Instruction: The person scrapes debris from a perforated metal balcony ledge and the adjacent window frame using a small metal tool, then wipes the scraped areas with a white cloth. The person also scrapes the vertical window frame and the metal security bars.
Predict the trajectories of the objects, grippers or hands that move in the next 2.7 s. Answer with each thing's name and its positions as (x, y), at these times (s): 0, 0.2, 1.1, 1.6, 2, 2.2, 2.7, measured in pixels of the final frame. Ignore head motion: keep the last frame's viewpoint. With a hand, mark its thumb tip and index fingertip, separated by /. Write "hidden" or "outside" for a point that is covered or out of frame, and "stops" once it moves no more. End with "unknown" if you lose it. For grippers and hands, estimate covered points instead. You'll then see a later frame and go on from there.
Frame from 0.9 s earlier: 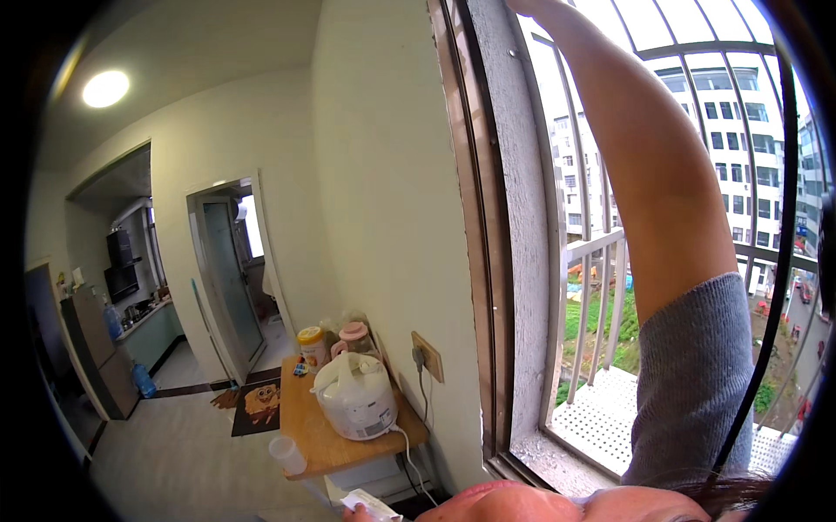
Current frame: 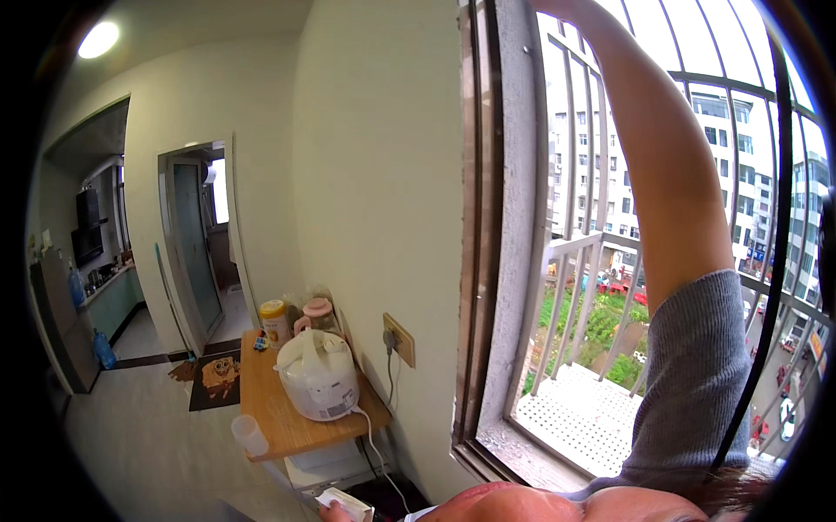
small metal scraping tool: hidden (493, 25) (551, 127) (533, 224) outside outside (492, 10)
folded white cloth: (345, 504) (339, 520) outside outside (373, 521) outside (333, 508)
left hand: (337, 495)/(338, 490) (336, 508)/(336, 503) outside outside (355, 514)/(348, 510) (347, 513)/(341, 510) (324, 500)/(320, 499)
right hand: (523, 4)/(525, 3) (515, 39)/(508, 32) (565, 152)/(556, 147) (571, 207)/(559, 200) (541, 19)/(533, 14) outside (524, 27)/(520, 24)

